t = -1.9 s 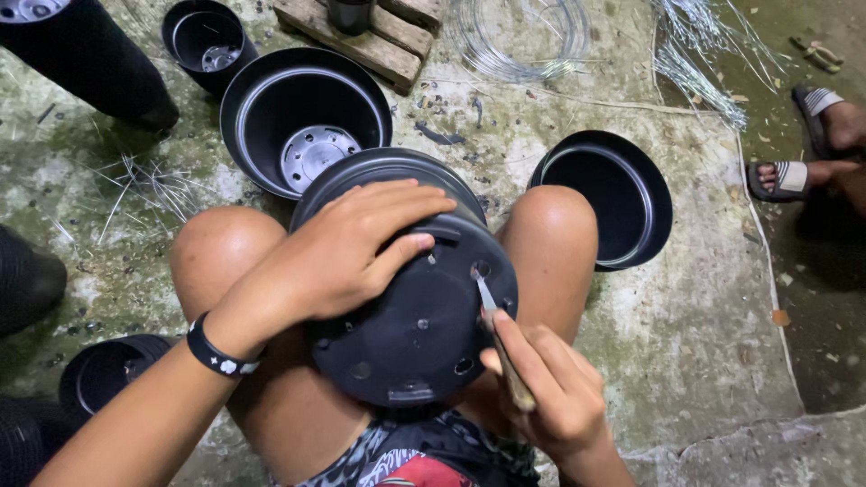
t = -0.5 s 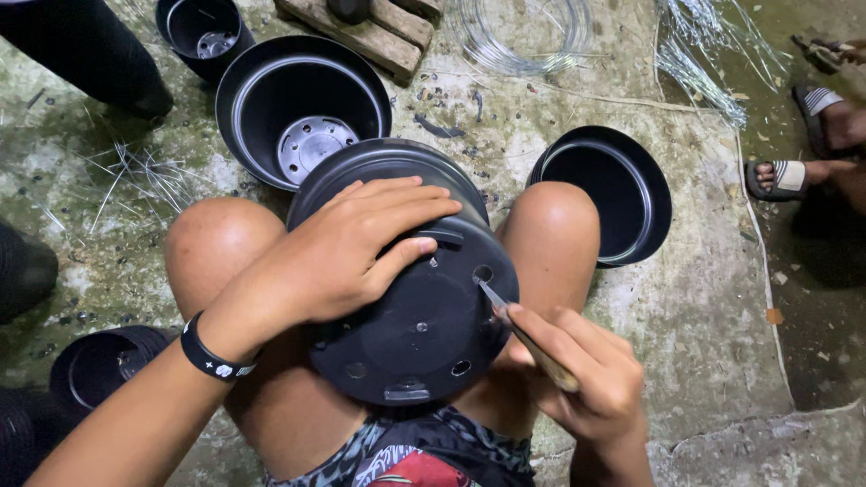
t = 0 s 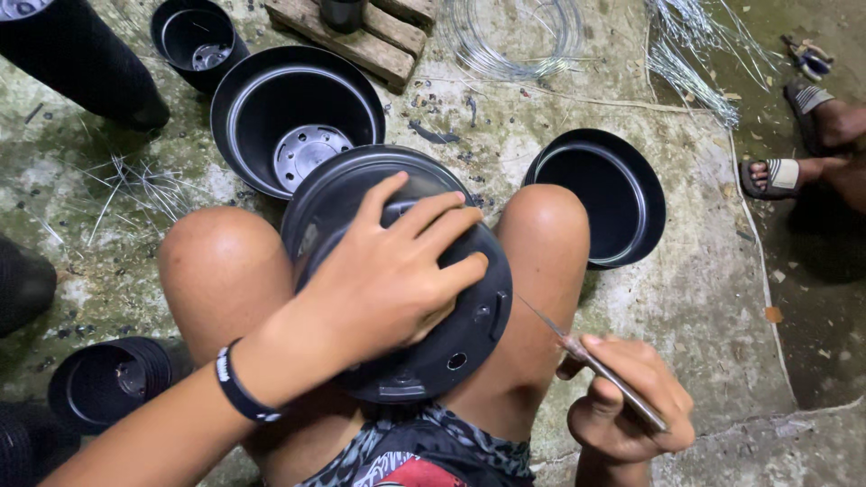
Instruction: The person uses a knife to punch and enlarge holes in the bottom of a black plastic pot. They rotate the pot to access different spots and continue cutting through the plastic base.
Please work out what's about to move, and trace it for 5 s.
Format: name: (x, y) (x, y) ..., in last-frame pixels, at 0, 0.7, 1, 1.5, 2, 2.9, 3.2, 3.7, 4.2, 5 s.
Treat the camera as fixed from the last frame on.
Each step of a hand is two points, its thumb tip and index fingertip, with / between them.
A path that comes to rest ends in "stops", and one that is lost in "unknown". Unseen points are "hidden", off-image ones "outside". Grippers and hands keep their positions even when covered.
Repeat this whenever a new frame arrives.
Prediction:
small wooden-handled knife: (593, 363) (551, 351) (521, 343) (504, 333) (495, 297) (486, 304) (486, 305) (488, 307) (483, 306) (478, 298)
black plastic pot: (396, 273) (401, 278) (408, 278) (403, 283) (412, 284) (411, 277) stops
left hand: (450, 291)/(471, 266) (455, 292)/(473, 280) (422, 262)/(443, 199) (427, 241)/(438, 195) (414, 235)/(408, 189) (404, 247)/(402, 200) stops
right hand: (599, 374)/(595, 332) (548, 353)/(557, 327) (520, 352)/(527, 327) (500, 339)/(509, 314) (490, 303)/(498, 274) (479, 314)/(487, 282) (478, 312)/(485, 280) (479, 311)/(483, 281) (476, 310)/(483, 278) (471, 304)/(476, 273)

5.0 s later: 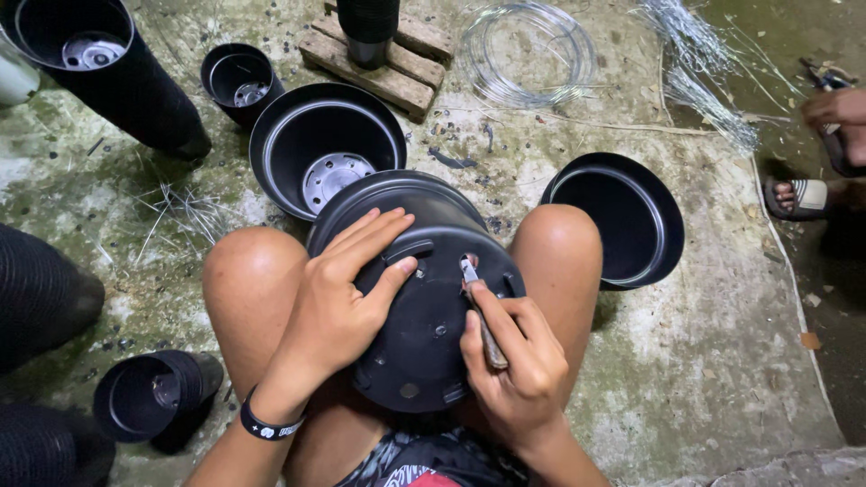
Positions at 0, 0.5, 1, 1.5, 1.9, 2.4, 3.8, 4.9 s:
small wooden-handled knife: (482, 313) (495, 332) (497, 332) (499, 338) (550, 338) (593, 334) (663, 353) (699, 389)
black plastic pot: (415, 289) (413, 291) (414, 291) (416, 296) (416, 296) (414, 295) (319, 137) (319, 137)
left hand: (410, 263)/(406, 218) (409, 265)/(410, 218) (436, 270)/(471, 254) (409, 206)/(417, 189) (316, 207)/(327, 202) (326, 224)/(328, 215) (381, 215)/(378, 217) (551, 265)/(544, 267)
right hand: (476, 319)/(480, 288) (490, 332)/(497, 304) (491, 333)/(495, 306) (499, 344)/(504, 313) (557, 345)/(561, 317) (602, 352)/(597, 320) (675, 373)/(672, 342) (709, 403)/(704, 377)

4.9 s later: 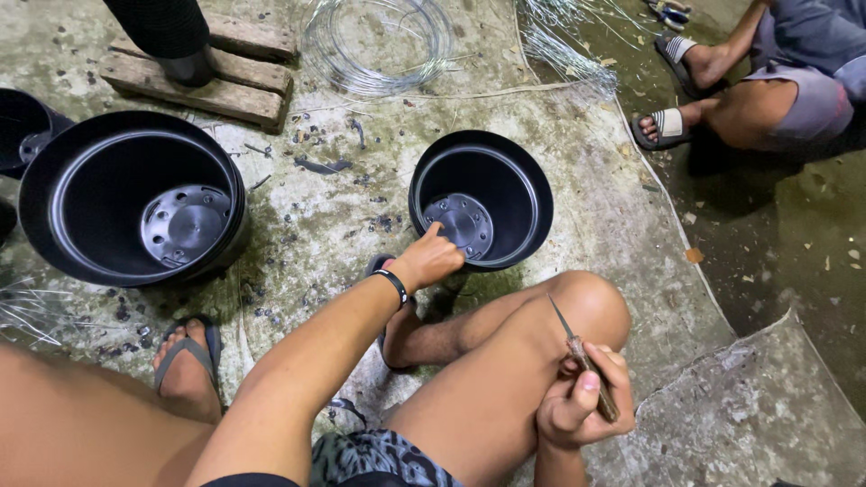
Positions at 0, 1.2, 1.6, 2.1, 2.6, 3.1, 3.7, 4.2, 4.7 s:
small wooden-handled knife: (583, 358) (588, 353) (624, 352) (581, 345) (471, 310) (460, 321) (440, 312) (425, 286) (411, 281)
black plastic pot: (480, 202) (471, 207) (439, 169) (252, 274) (209, 362) (195, 338) (195, 338) (195, 338) (167, 325)
left hand: (451, 260)/(446, 264) (476, 266)/(471, 270) (453, 140)/(439, 116) (196, 103)/(203, 136) (205, 170)/(213, 205) (170, 177)/(186, 196) outside (204, 408)/(198, 400) (181, 370)/(170, 326)
right hand: (592, 371)/(586, 345) (596, 369)/(593, 341) (626, 378)/(632, 345) (583, 388)/(585, 340) (477, 349)/(482, 296) (466, 360)/(470, 309) (444, 342)/(444, 296) (436, 314)/(430, 273) (419, 310)/(416, 269)

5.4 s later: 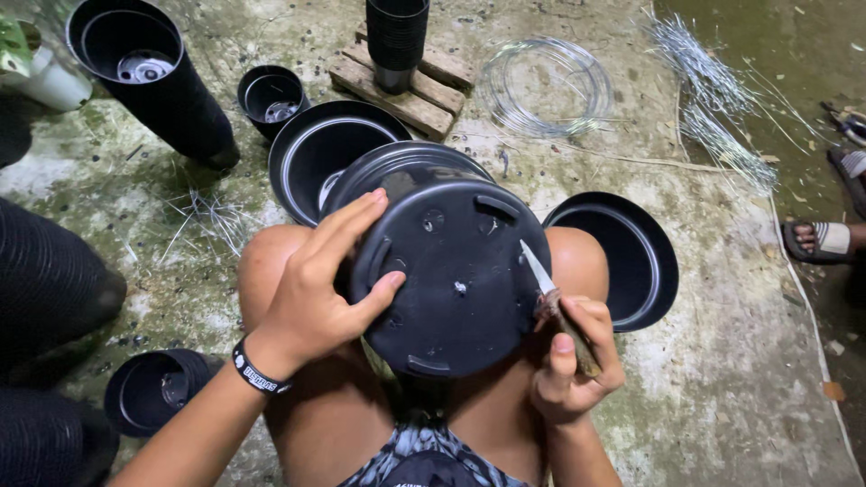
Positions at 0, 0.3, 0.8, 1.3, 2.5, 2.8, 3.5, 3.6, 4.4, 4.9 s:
small wooden-handled knife: (558, 308) (530, 323) (488, 330) (465, 326) (461, 323) (468, 325) (478, 321) (478, 316) (499, 276) (514, 269)
black plastic pot: (436, 260) (450, 256) (446, 254) (436, 251) (445, 248) (446, 244) (442, 250) (439, 250) (421, 256) (414, 259)
left hand: (396, 279)/(384, 200) (404, 278)/(396, 210) (422, 287)/(408, 227) (421, 287)/(415, 235) (420, 293)/(411, 242) (419, 295)/(411, 243) (419, 296)/(411, 244) (418, 295)/(412, 244) (420, 285)/(413, 230) (421, 282)/(412, 226)
right hand: (562, 331)/(565, 298) (534, 338)/(542, 307) (491, 332)/(497, 307) (458, 327)/(464, 298) (460, 308)/(459, 283) (470, 307)/(472, 286) (447, 316)/(466, 281) (452, 315)/(466, 278) (462, 272)/(481, 244) (478, 253)/(497, 238)

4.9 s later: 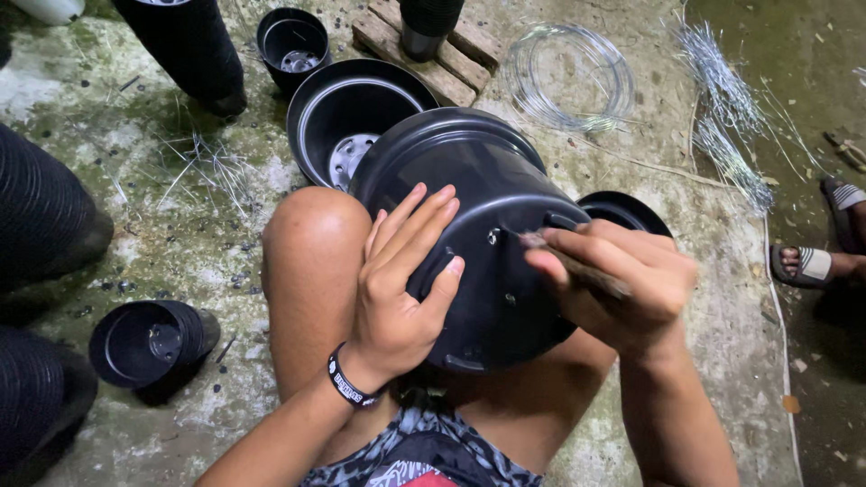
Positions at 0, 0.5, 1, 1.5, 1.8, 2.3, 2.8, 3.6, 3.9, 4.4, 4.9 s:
small wooden-handled knife: (566, 261) (553, 246) (580, 259) (581, 267) (571, 254) (576, 242) (561, 277) (548, 290) (549, 293) (538, 306) (514, 296)
left hand: (456, 263)/(457, 203) (456, 264)/(456, 204) (459, 266)/(457, 205) (454, 266)/(454, 206) (451, 263)/(457, 201) (477, 262)/(505, 221) (488, 239)/(489, 227) (483, 240)/(487, 228) (482, 239)/(490, 227) (480, 238)/(488, 228) (474, 220)/(478, 215)
right hand: (527, 241)/(551, 227) (524, 224)/(539, 234) (569, 232)/(565, 234) (581, 240)/(574, 250) (562, 232)/(560, 245) (582, 245)/(557, 237) (552, 261)/(553, 246) (558, 269)/(547, 259) (555, 276)/(542, 265) (553, 292)/(535, 274) (524, 279)/(515, 271)

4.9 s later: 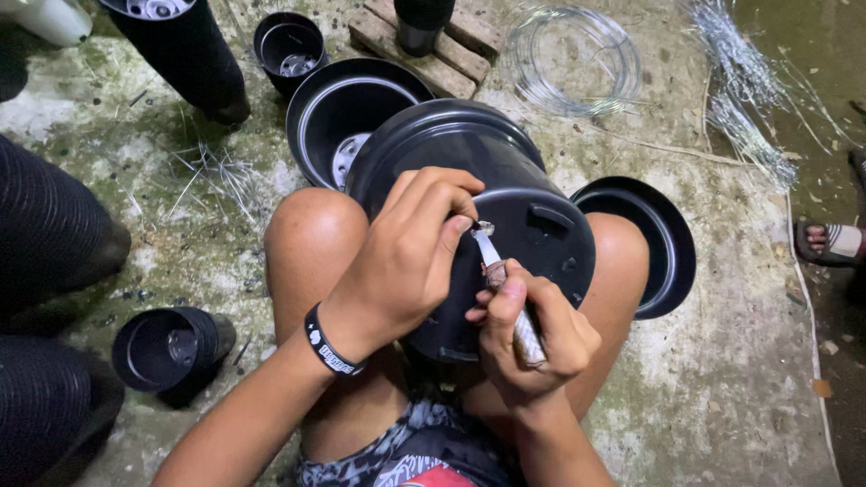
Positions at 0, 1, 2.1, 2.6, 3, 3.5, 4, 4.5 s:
small wooden-handled knife: (506, 294) (539, 277) (523, 303) (610, 315) (606, 312) (608, 247) (579, 197) (504, 316)
black plastic pot: (468, 231) (471, 238) (473, 239) (467, 244) (471, 240) (472, 238) (471, 258) (482, 251)
left hand: (460, 220)/(463, 215) (279, 261)/(283, 235) (457, 258)/(482, 229) (454, 253)/(469, 230) (444, 259)/(476, 233) (445, 238)/(470, 217) (437, 264)/(440, 247) (432, 267)/(440, 245)
right hand: (514, 276)/(507, 268) (561, 260)/(531, 257) (525, 307)/(521, 282) (633, 335)/(624, 299) (619, 356)/(625, 300) (629, 269)/(626, 226) (595, 207)/(585, 174) (502, 321)/(506, 289)

